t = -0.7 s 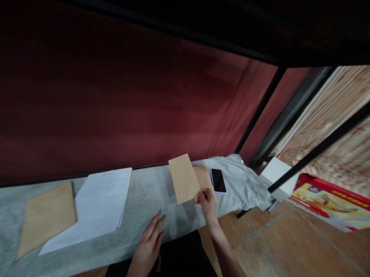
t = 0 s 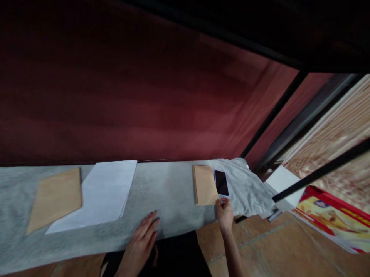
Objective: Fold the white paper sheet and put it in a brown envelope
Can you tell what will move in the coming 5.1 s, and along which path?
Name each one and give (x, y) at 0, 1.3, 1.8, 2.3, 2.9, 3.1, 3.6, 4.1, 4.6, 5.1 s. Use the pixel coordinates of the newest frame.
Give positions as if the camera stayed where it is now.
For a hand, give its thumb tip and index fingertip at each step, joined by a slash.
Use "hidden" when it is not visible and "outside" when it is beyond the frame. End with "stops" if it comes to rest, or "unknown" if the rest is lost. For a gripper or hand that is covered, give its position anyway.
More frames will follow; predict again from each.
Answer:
white paper sheet: (103, 194) (138, 200) (163, 196) stops
left hand: (153, 233)/(158, 219) (161, 221)/(164, 215) (162, 218)/(160, 204) (161, 210)/(164, 196) (153, 205)/(151, 193) (149, 207)/(146, 195) (159, 204)/(157, 192) (163, 187)/(164, 178) (159, 180)/(160, 172) (153, 179)/(151, 171)
right hand: (221, 200)/(221, 201) (176, 206)/(173, 204) (183, 202)/(182, 195) (164, 202)/(162, 193) (170, 200)/(174, 189) (176, 202)/(180, 189) (176, 202)/(179, 190) (164, 182)/(163, 177) (162, 179)/(163, 172) (171, 175)/(174, 168)

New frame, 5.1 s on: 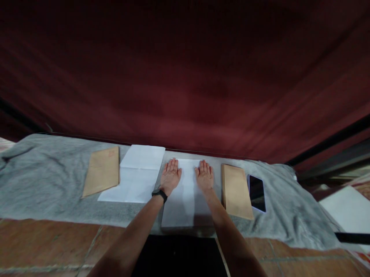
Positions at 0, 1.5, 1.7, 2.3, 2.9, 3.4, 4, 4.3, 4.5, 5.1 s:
white paper sheet: (188, 191) (188, 191) (188, 191) (188, 191) (188, 191) (187, 198) (188, 197) (189, 189) (189, 183) (188, 187)
left hand: (179, 170)/(177, 161) (170, 218)/(169, 201) (164, 219)/(164, 202) (178, 228)/(184, 213) (167, 223)/(174, 218) (158, 226)/(168, 218) (159, 213)/(167, 208) (167, 194)/(165, 198) (167, 187)/(166, 183) (166, 194)/(166, 182)
right hand: (197, 169)/(201, 162) (200, 212)/(205, 197) (202, 214)/(207, 199) (192, 224)/(193, 208) (210, 227)/(207, 210) (217, 231)/(205, 213) (214, 219)/(208, 213) (210, 203)/(208, 198) (208, 197)/(206, 192) (209, 198)/(210, 189)

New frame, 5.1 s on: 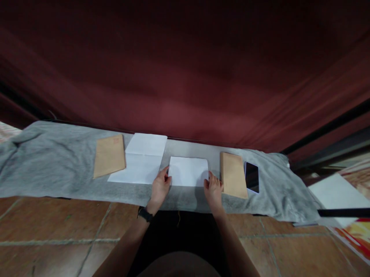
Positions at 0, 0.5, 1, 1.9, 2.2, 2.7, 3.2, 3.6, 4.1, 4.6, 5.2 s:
left hand: (169, 177)/(169, 167) (181, 183)/(183, 173) (187, 190)/(188, 176) (183, 193)/(176, 177) (179, 191)/(174, 177) (184, 188)/(187, 175) (183, 184)/(180, 172) (178, 182)/(173, 170) (189, 178)/(186, 167) (183, 178)/(183, 167) (182, 174)/(177, 164)
right hand: (208, 181)/(209, 173) (201, 182)/(201, 173) (190, 187)/(192, 176) (200, 190)/(206, 178) (201, 190)/(208, 179) (188, 188)/(189, 177) (195, 185)/(201, 174) (198, 184)/(205, 174) unknown

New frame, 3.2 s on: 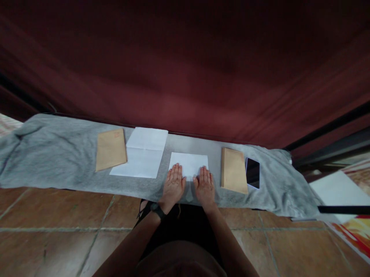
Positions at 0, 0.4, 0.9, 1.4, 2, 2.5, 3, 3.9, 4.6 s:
left hand: (184, 179)/(181, 167) (179, 176)/(174, 165) (190, 173)/(187, 161) (184, 172)/(183, 161) (182, 169)/(178, 159) (191, 167)/(187, 157) (184, 165)/(182, 155) (183, 165)/(180, 155) (196, 167)/(193, 158)

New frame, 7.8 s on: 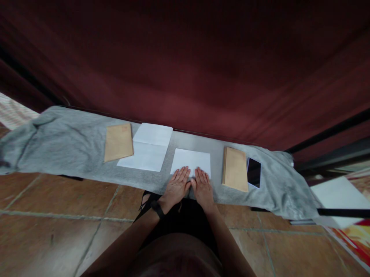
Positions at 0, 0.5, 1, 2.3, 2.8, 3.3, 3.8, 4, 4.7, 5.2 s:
left hand: (188, 183)/(190, 172) (175, 173)/(172, 164) (182, 168)/(180, 166) (188, 179)/(190, 167) (186, 185)/(183, 170) (186, 186)/(180, 169) (183, 184)/(180, 169) (185, 182)/(184, 168) (189, 176)/(184, 164) (183, 174)/(176, 163)
right hand: (192, 181)/(195, 170) (198, 182)/(203, 171) (196, 181)/(200, 169) (196, 182)/(196, 172) (197, 184)/(202, 172) (202, 184)/(208, 173) (188, 178)/(188, 168) (189, 178)/(190, 168) (195, 176)/(198, 166) (201, 176)/(206, 167)

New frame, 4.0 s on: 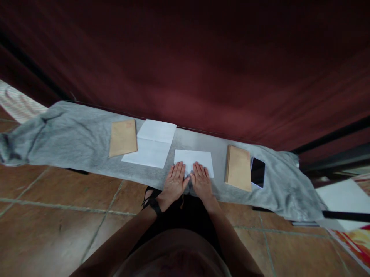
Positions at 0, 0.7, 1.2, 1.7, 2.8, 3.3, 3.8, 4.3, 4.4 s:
left hand: (189, 179)/(187, 166) (193, 174)/(187, 161) (187, 171)/(179, 160) (194, 170)/(189, 158) (189, 166)/(189, 155) (190, 166)/(190, 155) (196, 164)/(194, 155) (191, 161)/(186, 151) (190, 161)/(185, 151)
right hand: (193, 176)/(193, 165) (198, 174)/(201, 164) (204, 174)/(210, 165) (205, 174)/(211, 165) (192, 164)/(193, 156) (199, 162)/(202, 154) (201, 163)/(204, 154) stops

